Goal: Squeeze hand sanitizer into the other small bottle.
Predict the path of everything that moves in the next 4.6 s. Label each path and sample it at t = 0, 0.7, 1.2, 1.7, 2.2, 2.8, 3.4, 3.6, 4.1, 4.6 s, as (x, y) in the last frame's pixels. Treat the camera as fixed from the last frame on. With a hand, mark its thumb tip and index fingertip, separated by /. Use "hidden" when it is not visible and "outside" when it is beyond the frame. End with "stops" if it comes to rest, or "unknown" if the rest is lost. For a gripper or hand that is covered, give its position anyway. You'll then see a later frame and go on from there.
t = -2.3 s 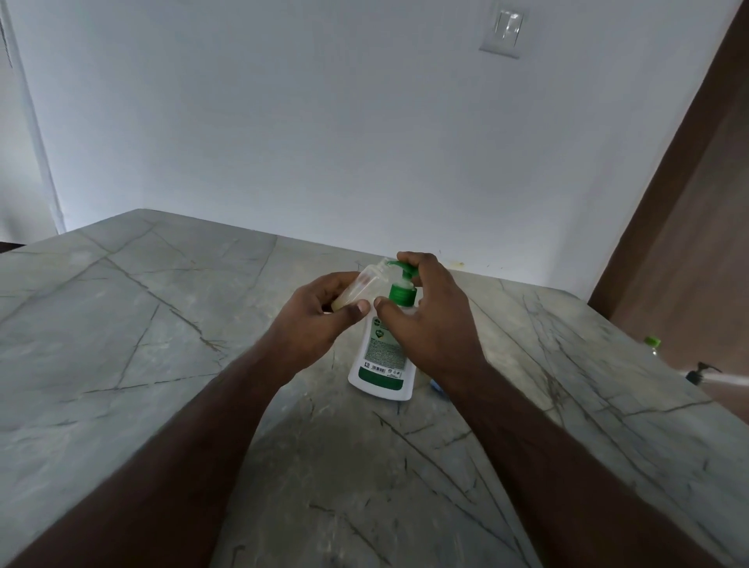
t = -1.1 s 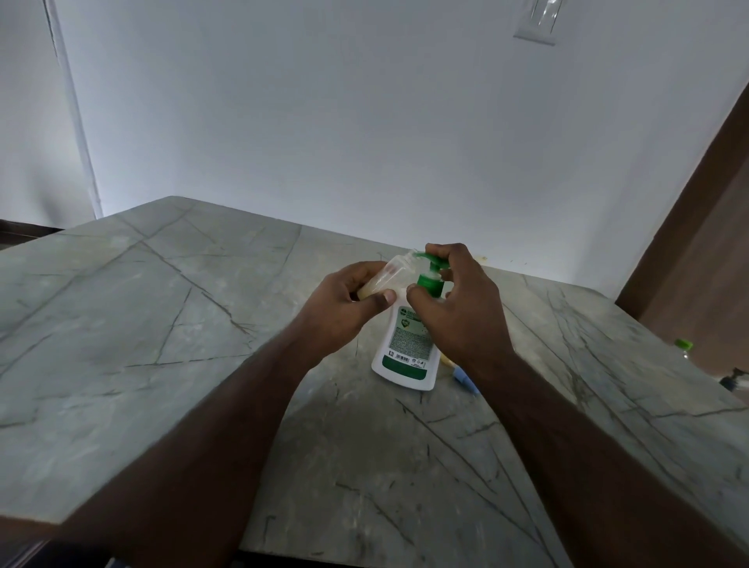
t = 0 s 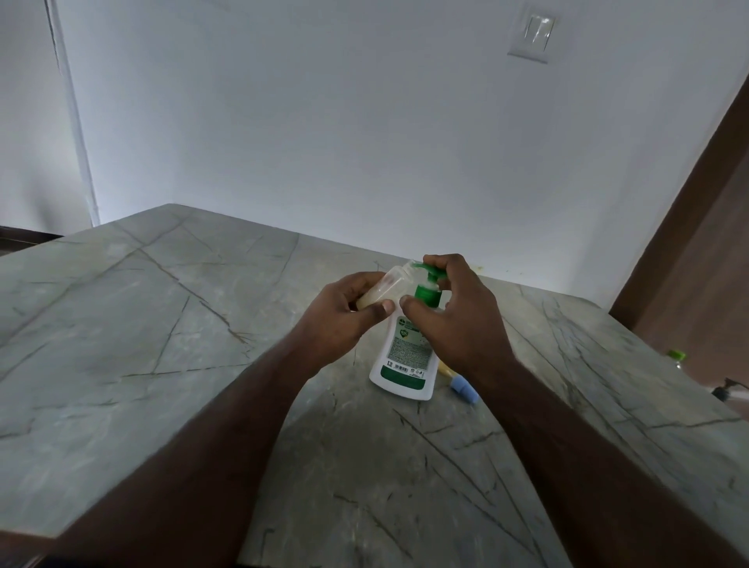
left hand: (389, 302)/(395, 279) (389, 304)/(393, 279) (390, 304)/(394, 279) (389, 303)/(392, 278) (390, 304)/(393, 280) (391, 301)/(395, 282) (399, 299)/(396, 287) (395, 306)/(400, 297) (393, 307)/(401, 299) (387, 301)/(397, 294)
right hand: (405, 296)/(426, 259) (404, 303)/(428, 263) (404, 302)/(428, 262) (402, 301)/(428, 260) (403, 303)/(427, 262) (456, 209)/(442, 228) (416, 201)/(411, 230) (413, 210)/(408, 237) (422, 220)/(414, 234) (432, 215)/(434, 234)

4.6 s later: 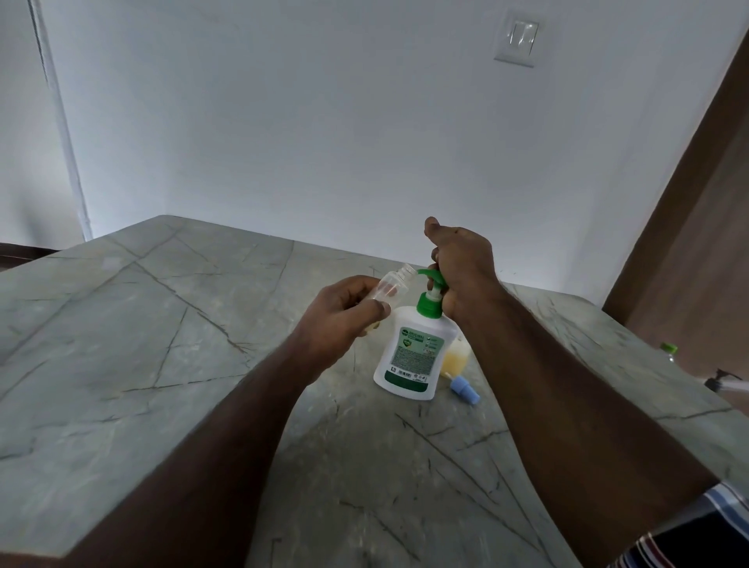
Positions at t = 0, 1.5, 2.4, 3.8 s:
right hand: (426, 220)/(428, 239) (401, 253)/(401, 258) (407, 251)/(402, 252) (411, 261)/(404, 255)

